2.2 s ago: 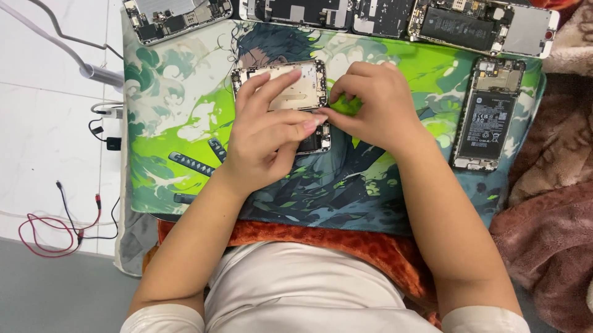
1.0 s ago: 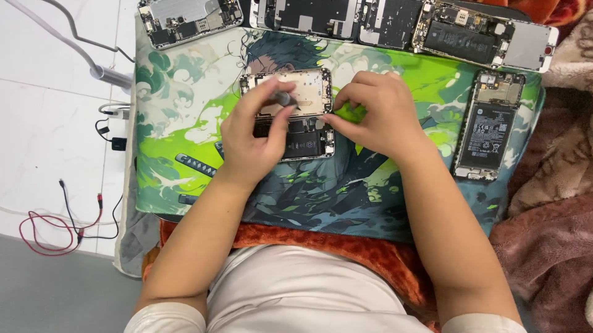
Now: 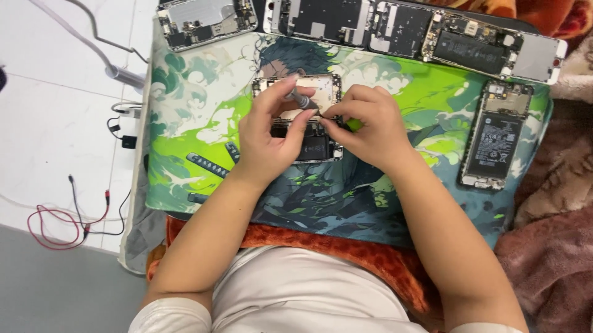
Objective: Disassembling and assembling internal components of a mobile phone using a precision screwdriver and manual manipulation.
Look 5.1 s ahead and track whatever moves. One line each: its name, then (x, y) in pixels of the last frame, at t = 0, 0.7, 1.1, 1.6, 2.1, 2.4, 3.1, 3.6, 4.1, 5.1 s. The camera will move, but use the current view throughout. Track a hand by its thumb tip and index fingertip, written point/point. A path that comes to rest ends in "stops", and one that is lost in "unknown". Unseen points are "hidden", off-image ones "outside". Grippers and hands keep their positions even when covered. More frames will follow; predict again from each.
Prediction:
grey precision screwdriver: (301, 99) (309, 110) (314, 117) (314, 116) (299, 105) (292, 101) (273, 111) (279, 110) (280, 113) hidden
left hand: (311, 110)/(291, 76) (318, 120)/(325, 103) (322, 123)/(321, 101) (320, 122)/(319, 99) (306, 114)/(289, 85) (302, 112)/(278, 78) (286, 117)/(265, 89) (288, 116)/(275, 89) (290, 117)/(280, 91) (294, 123)/(298, 124)
right hand: (327, 118)/(325, 117) (328, 115)/(334, 124) (324, 118)/(325, 121) (324, 121)/(324, 121) (322, 121)/(321, 120) (326, 123)/(326, 108) (333, 123)/(343, 117) stops

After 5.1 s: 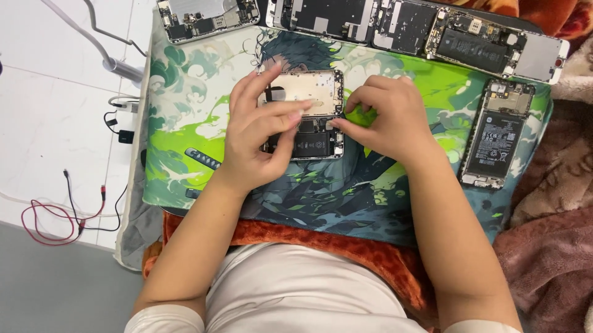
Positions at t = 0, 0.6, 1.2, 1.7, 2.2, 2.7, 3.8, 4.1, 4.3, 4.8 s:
grey precision screwdriver: hidden hidden (266, 81) (276, 81) (281, 88) (285, 91) (324, 129) (326, 129) (327, 130) (317, 117)
left hand: (300, 118)/(304, 119) (303, 116)/(292, 123) (273, 93)/(252, 57) (282, 95)/(265, 58) (292, 103)/(262, 67) (297, 101)/(263, 66) (333, 138)/(329, 113) (334, 135)/(333, 111) (334, 137)/(336, 113) (355, 140)/(352, 136)
right hand: (338, 118)/(348, 111) (335, 122)/(352, 115) (339, 114)/(350, 111) (337, 109)/(339, 106) (318, 117)/(323, 110) (320, 110)/(320, 110) (343, 119)/(357, 116) stops

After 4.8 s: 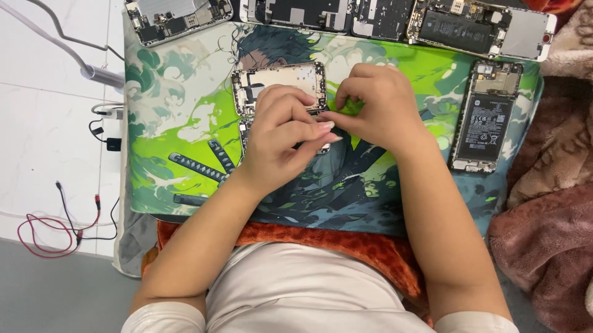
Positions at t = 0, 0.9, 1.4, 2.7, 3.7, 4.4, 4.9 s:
grey precision screwdriver: (297, 111) (275, 86) (272, 75) (271, 76) (262, 73) stops
left hand: (336, 132)/(332, 129) (286, 101)/(263, 65) (283, 91)/(263, 55) (286, 91)/(260, 56) (276, 88)/(237, 49) (278, 90)/(240, 53) (280, 92)/(241, 54)
right hand: (325, 111)/(344, 109) (324, 116)/(343, 108) (330, 96)/(340, 99) (304, 96)/(307, 93) (298, 98)/(300, 96) stops

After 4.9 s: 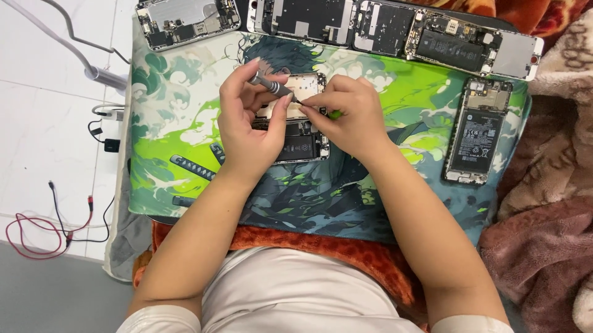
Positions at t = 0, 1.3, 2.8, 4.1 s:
grey precision screwdriver: (275, 88) (277, 88) (316, 150) hidden
left hand: (288, 102)/(256, 66) (290, 98)/(260, 61) (322, 156)/(324, 133) (336, 175)/(331, 173)
right hand: (305, 110)/(307, 108) (313, 104)/(310, 104) (321, 134)/(347, 126) (324, 138)/(343, 126)

